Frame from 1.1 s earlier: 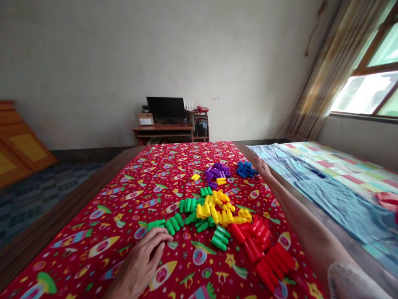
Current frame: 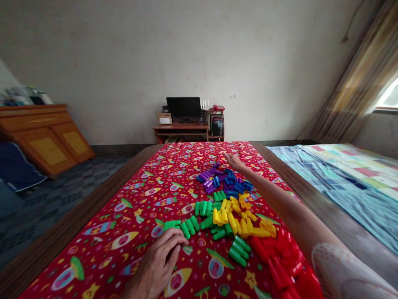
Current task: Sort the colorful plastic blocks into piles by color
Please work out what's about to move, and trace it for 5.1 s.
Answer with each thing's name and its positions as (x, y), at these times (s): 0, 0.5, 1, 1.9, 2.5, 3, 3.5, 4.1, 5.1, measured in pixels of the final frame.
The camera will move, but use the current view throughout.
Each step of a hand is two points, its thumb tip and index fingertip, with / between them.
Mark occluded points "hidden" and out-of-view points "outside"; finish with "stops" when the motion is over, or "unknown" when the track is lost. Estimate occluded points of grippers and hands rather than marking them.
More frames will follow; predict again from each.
left hand: (180, 243)/(187, 246) (180, 242)/(188, 247) (182, 257)/(199, 257) (202, 277)/(216, 254) (134, 205)/(146, 193) (127, 211)/(142, 198) (126, 211)/(141, 199) (145, 228)/(153, 204) (192, 211)/(193, 199)
right hand: (219, 153)/(218, 160) (233, 167)/(226, 172) (290, 206)/(272, 193) (183, 226)/(179, 203) (182, 208)/(180, 199) (190, 175)/(190, 175) unknown

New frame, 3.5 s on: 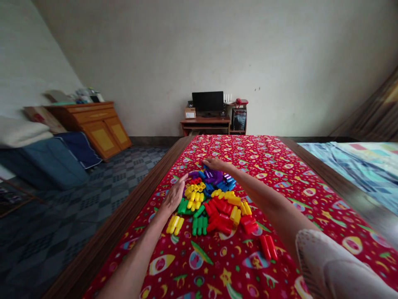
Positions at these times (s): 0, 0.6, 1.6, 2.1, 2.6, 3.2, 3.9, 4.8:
left hand: (183, 181)/(188, 175) (200, 193)/(199, 179) (232, 186)/(231, 178) (222, 203)/(225, 196) (216, 177)/(211, 174) (251, 205)/(256, 190) (182, 214)/(175, 189) unknown

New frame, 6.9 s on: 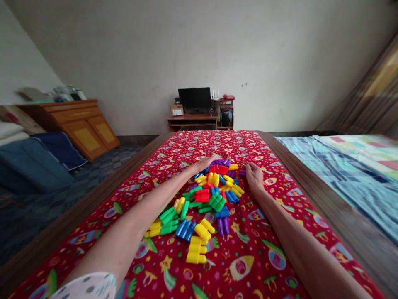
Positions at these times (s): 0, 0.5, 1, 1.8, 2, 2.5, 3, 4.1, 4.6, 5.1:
purple plastic block: hidden hidden hidden hidden hidden hidden hidden hidden (229, 173) (243, 166)
left hand: (217, 156)/(222, 160) (202, 235)/(216, 208) (223, 217)/(235, 204) (205, 198)/(202, 167) (202, 185)/(205, 164) (234, 206)/(243, 200) (192, 162)/(197, 157) (215, 160)/(220, 160) (182, 169)/(186, 167) (182, 170)/(187, 167)
right hand: (246, 164)/(241, 165) (244, 159)/(234, 164) (246, 159)/(235, 165) (245, 159)/(234, 166) (245, 159)/(234, 166) (245, 159)/(229, 162) (247, 156)/(234, 160) (239, 159)/(230, 165) (233, 177)/(228, 176) unknown

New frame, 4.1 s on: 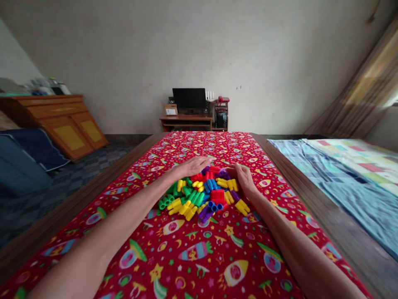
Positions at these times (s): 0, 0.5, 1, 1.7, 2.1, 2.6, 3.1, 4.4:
purple plastic block: hidden (223, 175) (238, 168) (257, 158) (257, 158) (257, 158) (257, 158) hidden
purple plastic block: hidden hidden (227, 175) (224, 174) (242, 151) (260, 158) (257, 156) hidden
left hand: (210, 161)/(214, 161) (175, 170)/(179, 169) stops
right hand: (234, 161)/(225, 167) (227, 179)/(222, 178) unknown

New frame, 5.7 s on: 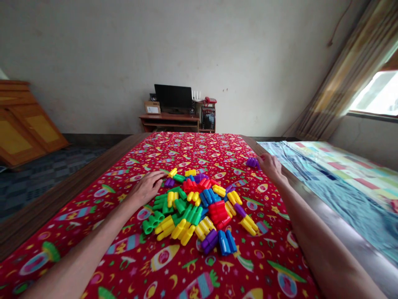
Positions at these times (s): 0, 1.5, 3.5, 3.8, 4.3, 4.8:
purple plastic block: hidden hidden hidden hidden (225, 176) (239, 171)
green plastic block: hidden hidden hidden hidden (216, 172) (230, 167)
right hand: (258, 158)/(257, 160) (205, 184)/(201, 180) (250, 163)/(249, 167) (209, 182)/(210, 186) (223, 168)/(226, 172) (236, 164)/(242, 169)

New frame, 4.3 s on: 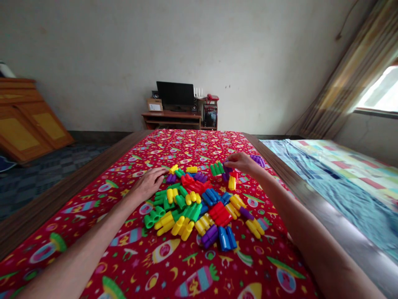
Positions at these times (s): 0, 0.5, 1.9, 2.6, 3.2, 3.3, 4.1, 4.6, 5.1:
purple plastic block: (226, 173) (240, 169) (203, 175) (256, 161) hidden hidden hidden hidden hidden
purple plastic block: hidden hidden hidden (203, 180) (205, 175) (224, 162) hidden hidden hidden
purple plastic block: (210, 236) (210, 236) (210, 236) (210, 236) (210, 236) (210, 236) (210, 236) (207, 224) (208, 227)
green plastic block: (217, 169) (231, 164) hidden hidden hidden hidden hidden hidden hidden
left hand: (163, 177)/(168, 173) (164, 177)/(167, 175) (201, 184)/(197, 176) (205, 187)/(201, 186) (205, 184)/(201, 186) (202, 182)/(200, 185) (216, 198)/(221, 191) (216, 205)/(211, 208) (235, 215)/(243, 207)
right hand: (224, 165)/(227, 169) (238, 161)/(243, 166) (202, 167)/(202, 172) (259, 155)/(257, 155) (210, 174)/(207, 179) (227, 163)/(225, 169) (229, 169)/(228, 172) (222, 180)/(222, 184) (211, 177)/(211, 182)

